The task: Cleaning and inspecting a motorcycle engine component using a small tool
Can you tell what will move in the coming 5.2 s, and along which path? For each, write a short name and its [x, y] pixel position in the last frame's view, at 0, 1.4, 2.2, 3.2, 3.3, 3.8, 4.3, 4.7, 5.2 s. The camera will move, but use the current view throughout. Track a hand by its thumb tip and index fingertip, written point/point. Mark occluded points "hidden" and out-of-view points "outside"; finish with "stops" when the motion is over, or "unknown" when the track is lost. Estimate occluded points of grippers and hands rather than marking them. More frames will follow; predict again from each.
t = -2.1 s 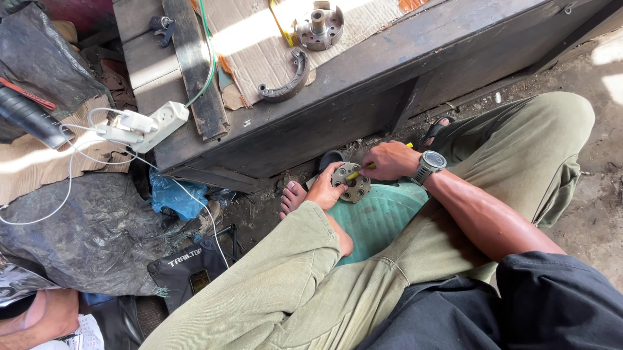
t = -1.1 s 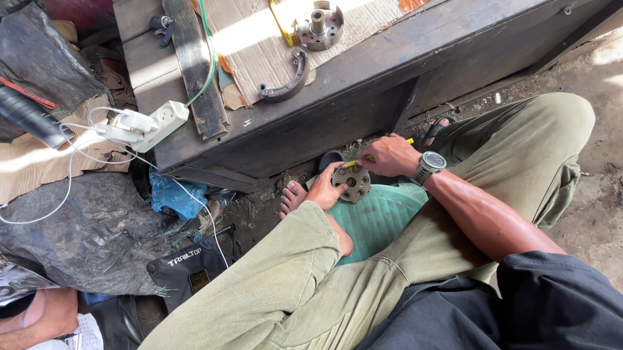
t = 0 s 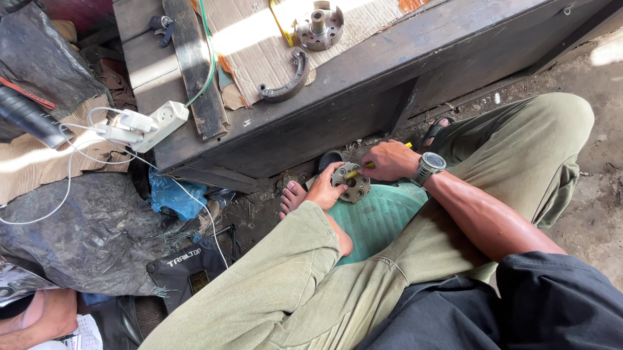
small yellow-handled wire brush: [379, 161] [377, 156] [377, 155] [379, 164] [379, 159] [379, 154] [374, 158] [365, 162] [366, 171]

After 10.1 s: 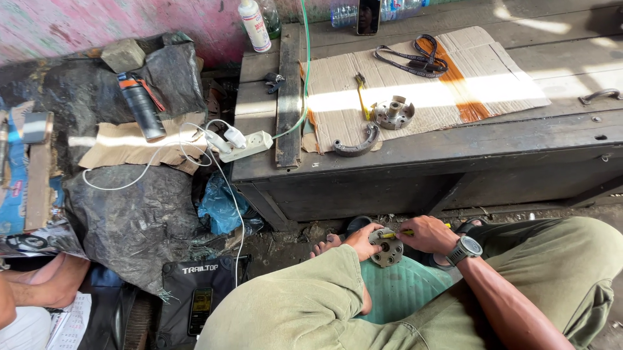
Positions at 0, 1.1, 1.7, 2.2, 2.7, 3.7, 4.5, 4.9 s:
round perforated metal engine part: [386, 247] [388, 247] [390, 248] [388, 248] [388, 247] [379, 221] stops
small yellow-handled wire brush: [413, 232] [413, 233] [413, 236] [416, 232] [418, 237] [412, 222] [400, 223] [397, 222]
left hand: [382, 249]/[385, 227] [382, 249]/[387, 232] [383, 249]/[386, 234] [381, 248]/[386, 234] [381, 248]/[388, 232] [368, 205]/[386, 208] [365, 205]/[378, 211] [368, 207]/[383, 213]
right hand: [399, 237]/[399, 235] [401, 240]/[406, 231] [404, 243]/[408, 235] [407, 238]/[410, 231] [411, 242]/[414, 235] [410, 224]/[411, 218] [396, 225]/[395, 220] [393, 222]/[392, 220]

